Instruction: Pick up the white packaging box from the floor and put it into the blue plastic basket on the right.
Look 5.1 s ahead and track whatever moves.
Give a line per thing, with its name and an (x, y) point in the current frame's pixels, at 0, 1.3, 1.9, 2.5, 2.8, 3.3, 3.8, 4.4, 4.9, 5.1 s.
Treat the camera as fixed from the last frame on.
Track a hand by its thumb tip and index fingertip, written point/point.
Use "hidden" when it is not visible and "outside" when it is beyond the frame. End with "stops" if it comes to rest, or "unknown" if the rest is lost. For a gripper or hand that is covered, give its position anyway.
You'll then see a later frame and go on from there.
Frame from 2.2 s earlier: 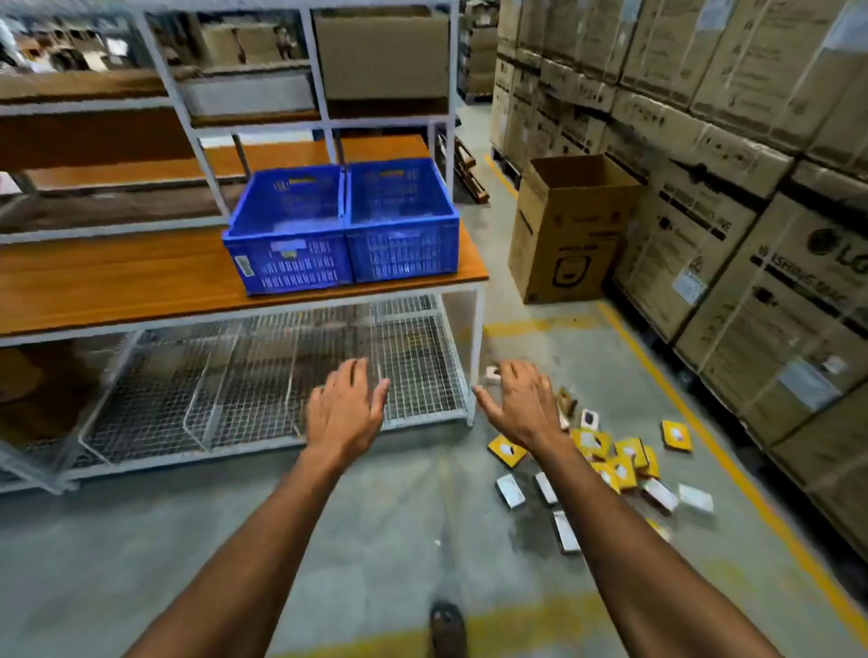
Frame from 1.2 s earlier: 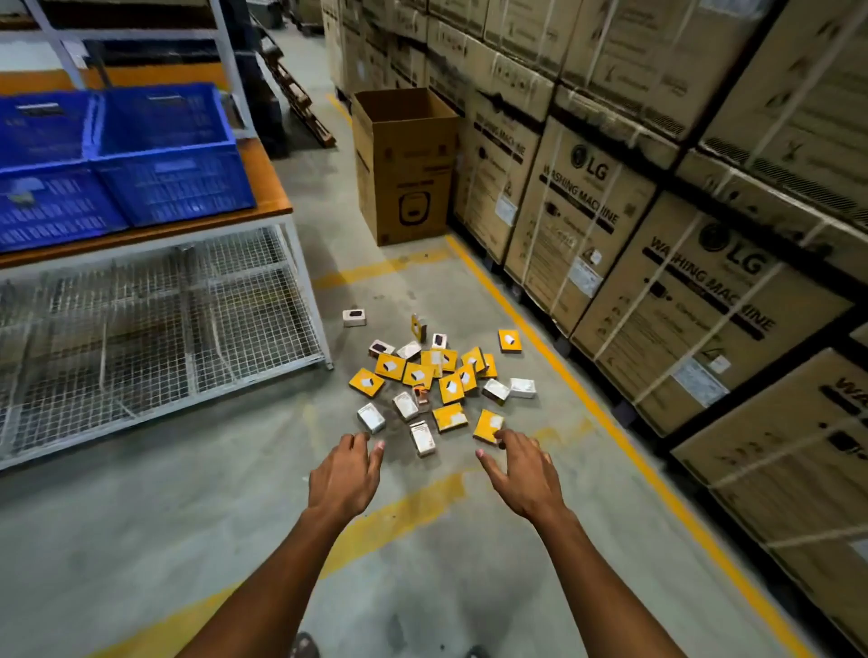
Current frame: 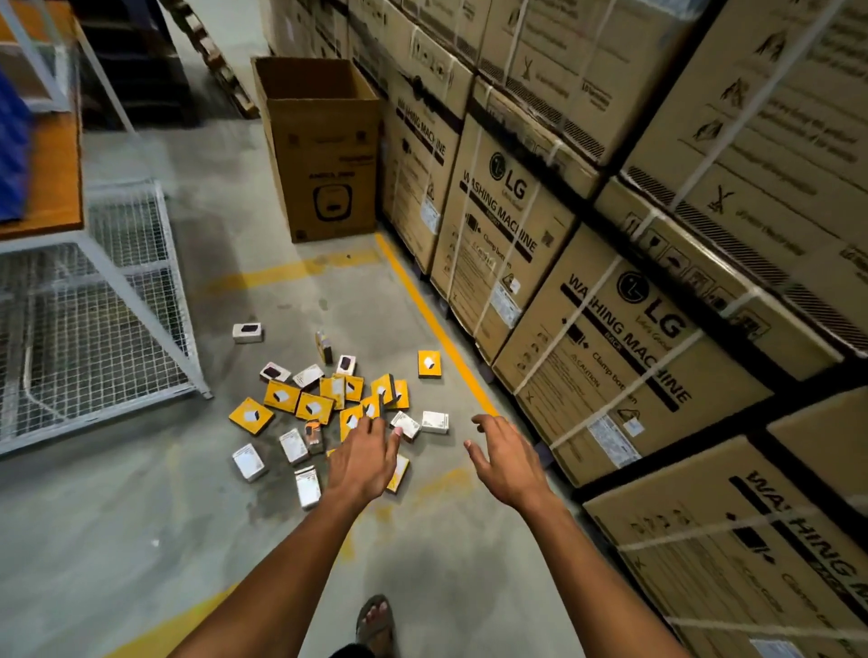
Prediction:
white packaging box: (434, 422) (434, 422) (434, 422) (428, 424) (429, 406) (428, 392) (431, 390) (430, 384) (435, 387) (433, 369)
white packaging box: (406, 426) (406, 426) (406, 426) (408, 425) (410, 427) (413, 431) (414, 430) (407, 405) (395, 405) (390, 393)
left hand: (398, 427)/(385, 430) (408, 394)/(395, 402) (395, 426)/(383, 428) (412, 432)/(399, 413) (417, 432)/(401, 410) (424, 420)/(406, 408) (421, 436)/(407, 417) (409, 407)/(397, 395) (393, 412)/(400, 403) (390, 394)/(393, 391)
right hand: (469, 440)/(475, 420) (450, 383)/(441, 370) (415, 417)/(410, 401) (432, 429)/(426, 412) (422, 404)/(429, 388) (422, 391)/(422, 379) (427, 385)/(425, 377) (430, 374)/(428, 379) (445, 377)/(430, 380) (446, 356)/(429, 362)

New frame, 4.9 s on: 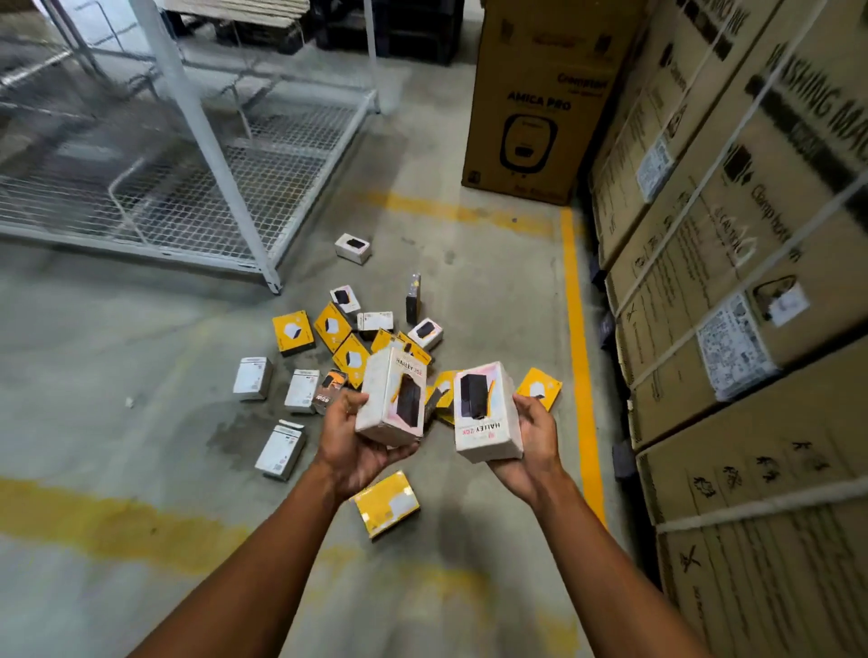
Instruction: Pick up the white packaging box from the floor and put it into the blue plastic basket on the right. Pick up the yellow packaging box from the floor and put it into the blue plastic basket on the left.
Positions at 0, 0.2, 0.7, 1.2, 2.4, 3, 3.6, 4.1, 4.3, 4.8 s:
white packaging box: (486, 411) (469, 354) hidden hidden outside outside outside outside hidden hidden
white packaging box: (392, 396) (328, 335) hidden hidden outside outside outside outside hidden hidden
left hand: (366, 402)/(399, 398) (305, 335)/(346, 345) unknown
right hand: (509, 400)/(484, 392) (505, 333)/(466, 332) unknown

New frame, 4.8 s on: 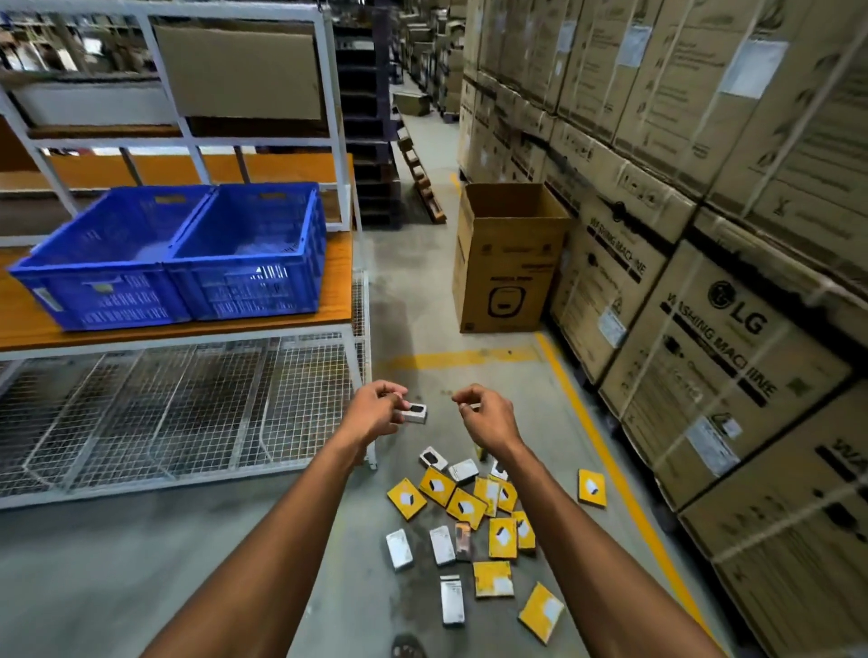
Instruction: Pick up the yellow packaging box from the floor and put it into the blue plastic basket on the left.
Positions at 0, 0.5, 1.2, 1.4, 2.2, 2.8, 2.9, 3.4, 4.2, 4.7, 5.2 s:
yellow and gray packaging box: (492, 579) (492, 579) (492, 579) (492, 579) (498, 581) (497, 580) (497, 580) (483, 545) (422, 449) (269, 430) (177, 386)
yellow and gray packaging box: (541, 612) (541, 612) (541, 612) (541, 612) (541, 613) (532, 606) (531, 606) (529, 553) (543, 438) (409, 408) (273, 348)
left hand: (391, 402)/(404, 399) (481, 528)/(484, 523) (519, 563)/(526, 559) (499, 567)/(503, 563) (501, 599)/(493, 575) (500, 598)/(494, 558) (503, 603)/(493, 560) (501, 547)/(487, 540) (417, 449)/(432, 446) (233, 440)/(282, 427) (161, 372)/(194, 376)
right hand: (465, 407)/(456, 402) (557, 533)/(549, 519) (583, 557)/(574, 545) (558, 560)/(552, 547) (521, 597)/(548, 589) (517, 609)/(541, 572) (516, 610)/(538, 574) (525, 550)/(535, 536) (545, 419)/(516, 420) (422, 379)/(392, 382) (278, 329)/(266, 337)

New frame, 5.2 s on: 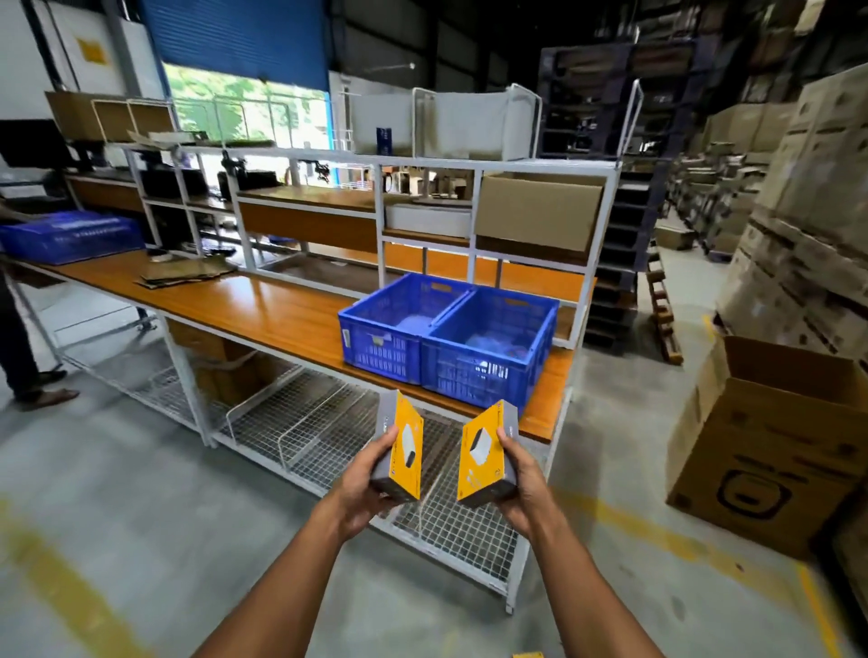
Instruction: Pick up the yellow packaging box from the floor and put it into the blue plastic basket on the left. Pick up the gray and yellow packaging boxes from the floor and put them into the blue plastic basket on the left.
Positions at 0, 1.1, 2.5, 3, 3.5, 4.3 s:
yellow and gray packaging box: (399, 445) (396, 278) hidden hidden hidden hidden
yellow and gray packaging box: (487, 453) (401, 270) (402, 311) hidden hidden hidden
left hand: (398, 433)/(415, 444) (403, 265)/(402, 279) (445, 381)/(451, 389) (470, 475)/(475, 482) outside outside
right hand: (494, 434)/(479, 436) (405, 268)/(416, 271) (470, 392)/(466, 388) (504, 506)/(501, 498) outside outside

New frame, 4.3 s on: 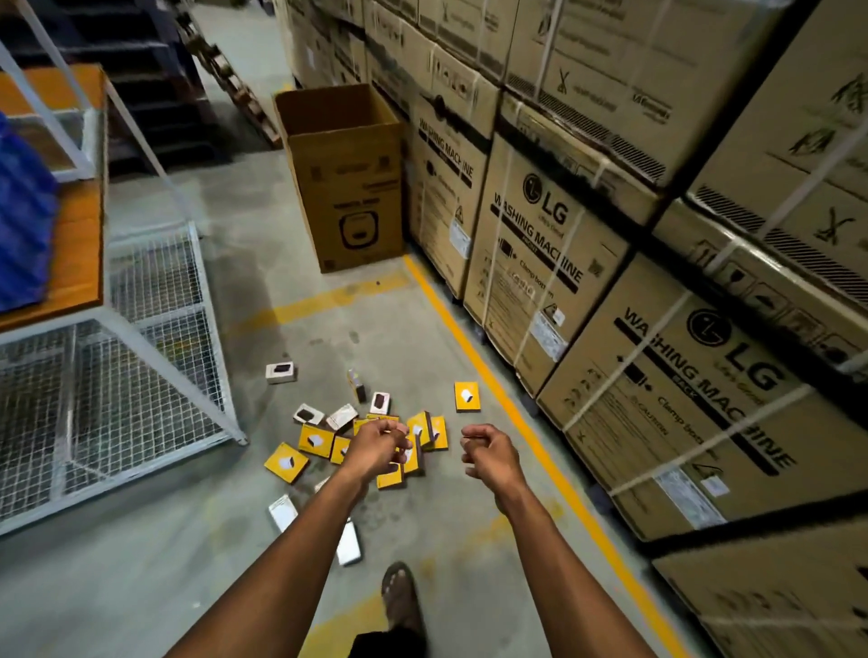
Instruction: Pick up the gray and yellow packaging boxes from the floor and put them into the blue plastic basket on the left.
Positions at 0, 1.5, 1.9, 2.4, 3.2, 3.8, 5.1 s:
yellow and gray packaging box: (419, 429) (419, 429) (419, 429) (411, 424) (438, 397) (427, 395) (384, 375)
yellow and gray packaging box: (467, 395) (467, 395) (467, 395) (467, 394) (466, 394) (455, 390) (442, 339)
left hand: (398, 435)/(407, 435) (462, 410)/(456, 404) (452, 429)/(447, 422) (436, 424)/(430, 413) (445, 391)/(434, 392) (430, 387)/(430, 388) (395, 352)/(377, 355)
right hand: (468, 444)/(463, 436) (476, 397)/(474, 396) (460, 408)/(461, 408) (455, 399)/(456, 399) (453, 401)/(465, 386) (454, 375)/(454, 385) (461, 327)/(444, 329)

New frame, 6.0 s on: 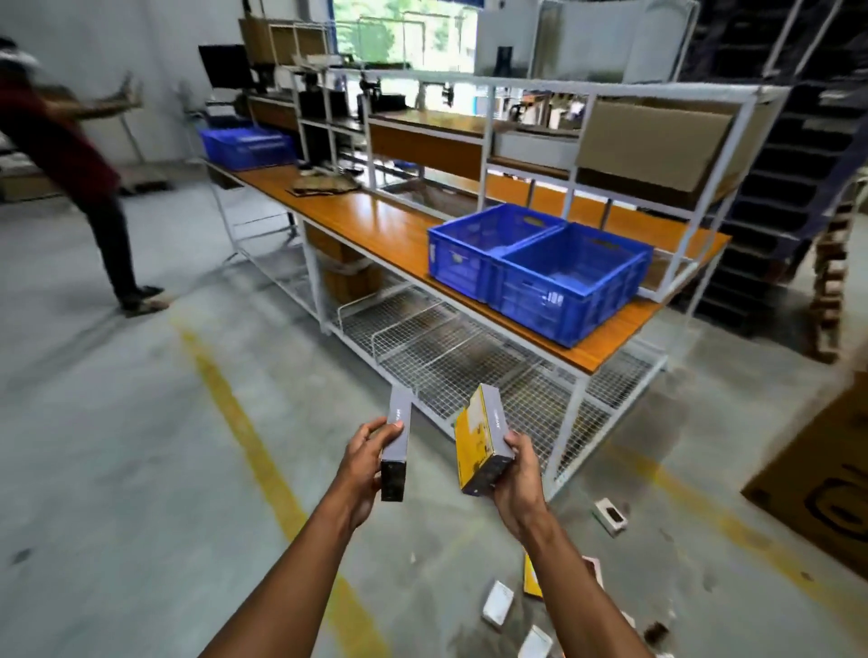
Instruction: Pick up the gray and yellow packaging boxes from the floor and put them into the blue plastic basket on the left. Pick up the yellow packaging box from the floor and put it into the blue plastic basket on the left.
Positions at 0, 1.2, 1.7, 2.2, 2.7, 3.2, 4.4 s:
yellow and gray packaging box: (396, 442) (447, 254) (479, 220) (464, 261) (464, 261) (464, 261) hidden
yellow and gray packaging box: (481, 438) (453, 232) (477, 204) (469, 237) (469, 237) (469, 237) hidden
left hand: (403, 426)/(399, 423) (428, 213)/(434, 220) (459, 180)/(464, 191) (465, 207)/(463, 213) (461, 209)/(462, 211) (461, 281)/(459, 282) (534, 597)/(531, 608)
right hand: (502, 435)/(481, 442) (456, 225)/(446, 227) (479, 193)/(482, 202) (497, 220)/(497, 224) (473, 229)/(469, 224) (454, 298)/(462, 298) outside

